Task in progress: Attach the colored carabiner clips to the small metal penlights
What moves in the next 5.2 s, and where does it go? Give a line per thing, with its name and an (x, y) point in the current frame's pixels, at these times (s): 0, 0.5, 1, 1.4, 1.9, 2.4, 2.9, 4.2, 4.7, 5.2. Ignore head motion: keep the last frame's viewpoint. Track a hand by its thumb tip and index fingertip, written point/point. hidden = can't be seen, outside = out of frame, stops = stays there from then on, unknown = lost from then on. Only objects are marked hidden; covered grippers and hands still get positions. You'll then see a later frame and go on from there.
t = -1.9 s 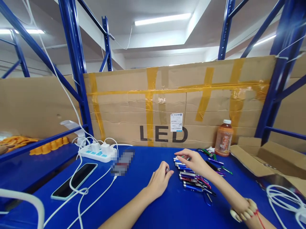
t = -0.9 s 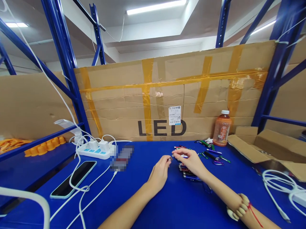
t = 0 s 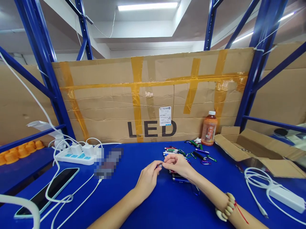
left hand: (159, 167)/(163, 165) (160, 166)/(164, 166) (160, 168)/(164, 168) (161, 171)/(162, 172) (160, 168)/(160, 171) (160, 167)/(160, 170) (161, 168)/(165, 165) (159, 165)/(163, 163) (161, 170)/(162, 173) (161, 170)/(160, 173)
right hand: (161, 167)/(164, 163) (163, 165)/(162, 162) (165, 169)/(165, 168) (165, 171)/(166, 171) (161, 168)/(165, 168) (161, 168)/(163, 167) (161, 165)/(167, 169) (162, 163)/(159, 159) (163, 170)/(165, 170) (161, 171)/(168, 172)

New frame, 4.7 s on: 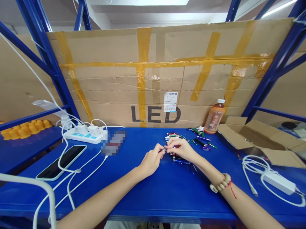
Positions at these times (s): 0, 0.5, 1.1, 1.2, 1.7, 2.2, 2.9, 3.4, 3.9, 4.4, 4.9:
left hand: (163, 151)/(163, 154) (163, 151)/(162, 154) (161, 149)/(163, 149) (162, 149)/(165, 145) (161, 147)/(164, 146) (165, 154)/(164, 155) (164, 153)/(163, 155) (165, 152)/(168, 151) (164, 150)/(167, 147) (163, 148)/(167, 146) (163, 149)/(167, 148)
right hand: (166, 151)/(167, 152) (164, 152)/(169, 153) (161, 148)/(167, 151) (161, 148)/(167, 151) (164, 147)/(163, 146) (166, 154)/(171, 155) (164, 155)/(170, 155) (166, 150)/(170, 152) (165, 149)/(168, 149) stops

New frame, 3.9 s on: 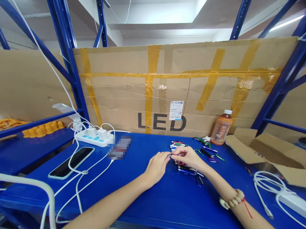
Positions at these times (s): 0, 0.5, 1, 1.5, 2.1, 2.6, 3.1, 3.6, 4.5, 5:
left hand: (169, 157)/(172, 155) (168, 156)/(172, 154) (168, 157)/(172, 156) (168, 156)/(169, 151) (169, 158)/(175, 155) (168, 157)/(171, 155) (166, 155)/(170, 154) (170, 160)/(173, 161) (166, 159)/(168, 161) (168, 157)/(169, 158)
right hand: (171, 157)/(173, 157) (171, 153)/(172, 156) (172, 155)/(171, 156) (171, 154)/(171, 155) (171, 155)/(175, 158) (170, 155)/(175, 159) (172, 153)/(171, 151) (173, 161)/(175, 161) (165, 157)/(171, 160) (166, 155)/(171, 157)

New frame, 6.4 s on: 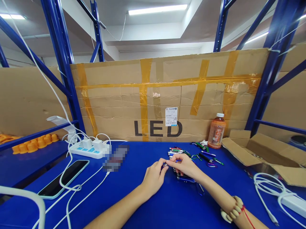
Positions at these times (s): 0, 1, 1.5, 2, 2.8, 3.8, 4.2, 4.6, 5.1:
small metal penlight: (164, 165) (164, 165) (165, 165) (165, 162) (167, 164) (174, 159) (174, 163) stops
blue carabiner clip: (175, 161) (175, 161) (176, 160) (176, 160) (176, 162) (183, 160) (182, 163) stops
left hand: (167, 165)/(168, 166) (167, 165)/(168, 166) (167, 166)/(168, 166) (166, 163)/(169, 163) (168, 164)/(170, 166) (172, 162)/(175, 161) (174, 166)/(177, 165) stops
right hand: (165, 162)/(170, 165) (164, 163)/(171, 165) (165, 161)/(171, 166) (165, 161)/(170, 164) (170, 168)/(172, 166) (177, 163)/(177, 163) (178, 166)/(179, 169) stops

